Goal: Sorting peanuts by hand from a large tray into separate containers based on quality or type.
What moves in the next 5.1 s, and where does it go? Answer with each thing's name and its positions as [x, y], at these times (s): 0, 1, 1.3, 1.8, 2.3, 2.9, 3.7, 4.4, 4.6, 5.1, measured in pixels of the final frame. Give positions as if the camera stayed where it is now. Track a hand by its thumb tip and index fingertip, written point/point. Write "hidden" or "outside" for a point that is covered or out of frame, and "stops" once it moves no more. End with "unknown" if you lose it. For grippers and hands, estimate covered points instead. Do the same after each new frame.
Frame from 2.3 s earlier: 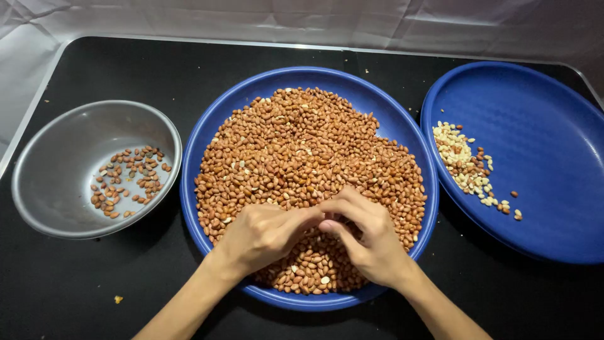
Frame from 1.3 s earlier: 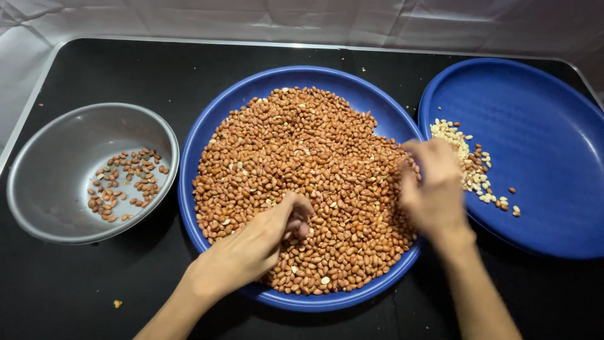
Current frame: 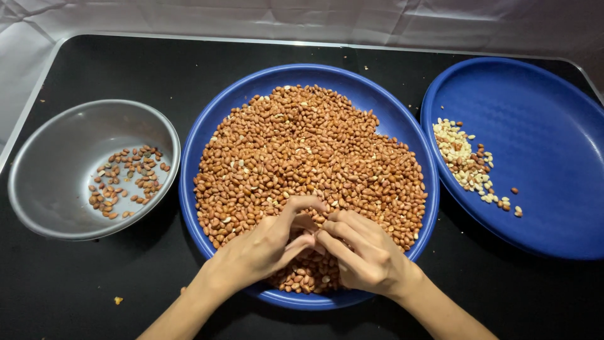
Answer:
left hand: [313, 239]/[323, 210] [271, 194]/[286, 185] [262, 190]/[276, 187] [259, 196]/[284, 187] [270, 202]/[282, 186] [293, 235]/[307, 217] [271, 241]/[288, 233] [266, 204]/[296, 197] [277, 194]/[302, 188] [318, 167]/[324, 164]
right hand: [325, 246]/[321, 235] [456, 149]/[456, 150] [482, 145]/[478, 145] [358, 206]/[335, 205] [345, 208]/[333, 202] [343, 211]/[332, 207] [356, 201]/[347, 203] [352, 193]/[347, 201] [352, 184]/[347, 192] [344, 168]/[342, 170]

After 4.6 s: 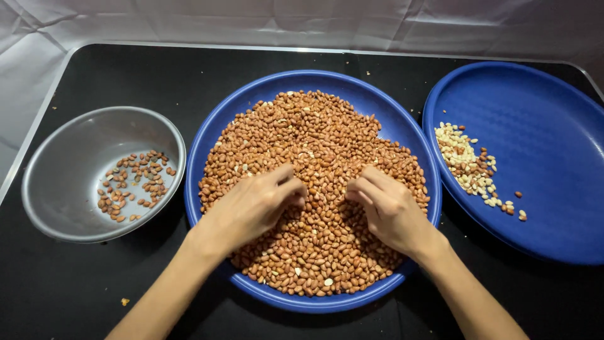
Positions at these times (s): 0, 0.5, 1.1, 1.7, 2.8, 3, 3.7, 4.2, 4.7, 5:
peanut kernel: hidden [341, 174] [439, 138] hidden hidden hidden hidden hidden hidden hidden
left hand: [280, 198]/[304, 192] [320, 171]/[326, 168] [313, 160]/[314, 155] [315, 167]/[320, 163] stops
right hand: [354, 188]/[349, 196] [346, 172]/[343, 174] [438, 141]/[441, 144] [391, 169]/[383, 175] [382, 170]/[382, 176] [383, 168]/[385, 173] [494, 139]/[495, 129] [385, 192]/[383, 188] [381, 193]/[376, 190] [383, 186]/[377, 187]

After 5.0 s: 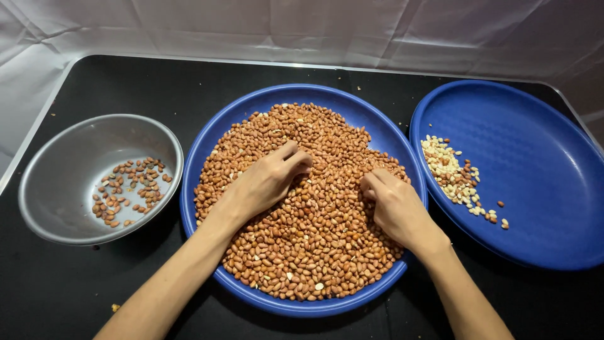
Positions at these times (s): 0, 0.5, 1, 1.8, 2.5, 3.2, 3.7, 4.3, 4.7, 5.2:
left hand: [304, 170]/[312, 166] [304, 172]/[318, 171] [305, 170]/[308, 166] [305, 170]/[307, 167] [306, 173]/[308, 166] [303, 173]/[310, 166] [299, 166]/[310, 167] [299, 167]/[309, 165] [296, 166]/[312, 161] [291, 168]/[310, 159]
right hand: [372, 193]/[366, 195] [380, 176]/[375, 181] [421, 175]/[420, 165] [350, 245]/[345, 241] [360, 242]/[345, 243] [357, 209]/[347, 194] [464, 149]/[466, 147] [387, 170]/[376, 167] [377, 178]/[375, 180] [372, 177]/[379, 182]

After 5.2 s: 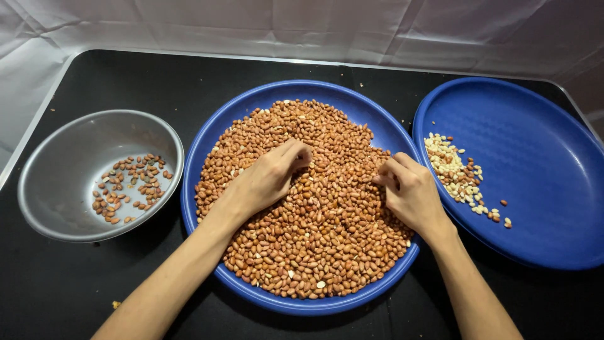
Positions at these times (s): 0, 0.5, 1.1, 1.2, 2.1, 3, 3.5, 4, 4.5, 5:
left hand: [293, 165]/[312, 156] [304, 165]/[312, 157] [307, 170]/[311, 163] [308, 172]/[311, 164] [306, 168]/[312, 165] [297, 168]/[314, 160] [296, 167]/[313, 160] [298, 167]/[314, 159] [297, 172]/[309, 164] [304, 169]/[313, 161]
right hand: [374, 175]/[382, 179] [381, 170]/[376, 173] [459, 147]/[472, 128] [448, 149]/[461, 128] [346, 213]/[345, 211] [340, 205]/[337, 209] [335, 212]/[330, 211] [427, 156]/[417, 158] [455, 157]/[447, 152] [346, 213]/[298, 190]

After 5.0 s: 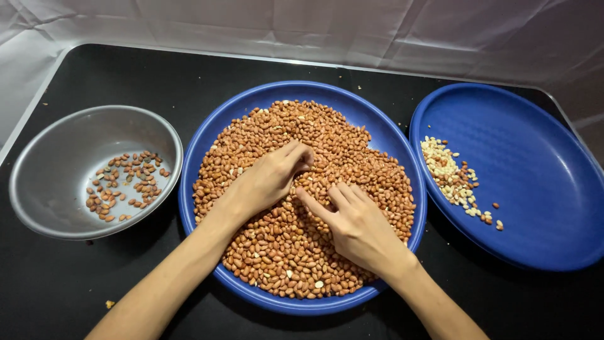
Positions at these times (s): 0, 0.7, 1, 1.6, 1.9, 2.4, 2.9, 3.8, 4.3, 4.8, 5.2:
left hand: [304, 169]/[313, 162] [305, 167]/[311, 159] [298, 166]/[314, 157] [296, 167]/[318, 157] [294, 166]/[316, 158] [300, 171]/[309, 166] [303, 168]/[315, 163] [323, 190]/[343, 187] [321, 166]/[325, 175] [310, 175]/[335, 158] [309, 171]/[331, 152]
right hand: [345, 213]/[298, 190] [345, 214]/[311, 203] [356, 211]/[316, 199] [368, 187]/[347, 176] [370, 183]/[361, 178] [468, 146]/[468, 144] [407, 166]/[393, 156] [346, 196]/[343, 197] [475, 152]/[473, 147] [378, 173]/[377, 168] [362, 181]/[364, 180]

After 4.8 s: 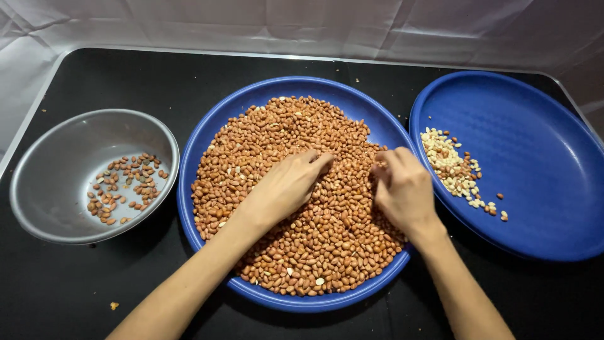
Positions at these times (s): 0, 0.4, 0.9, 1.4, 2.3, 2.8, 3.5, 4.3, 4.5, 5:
left hand: [307, 172]/[332, 153] [306, 168]/[327, 147] [149, 140]/[171, 156] [232, 147]/[234, 130] [265, 180]/[289, 169] [280, 185]/[309, 170] [279, 182]/[313, 171] [120, 146]/[147, 150] [215, 181]/[216, 180] [233, 182]/[223, 182]
right hand: [376, 167]/[375, 162] [360, 176]/[362, 174] stops

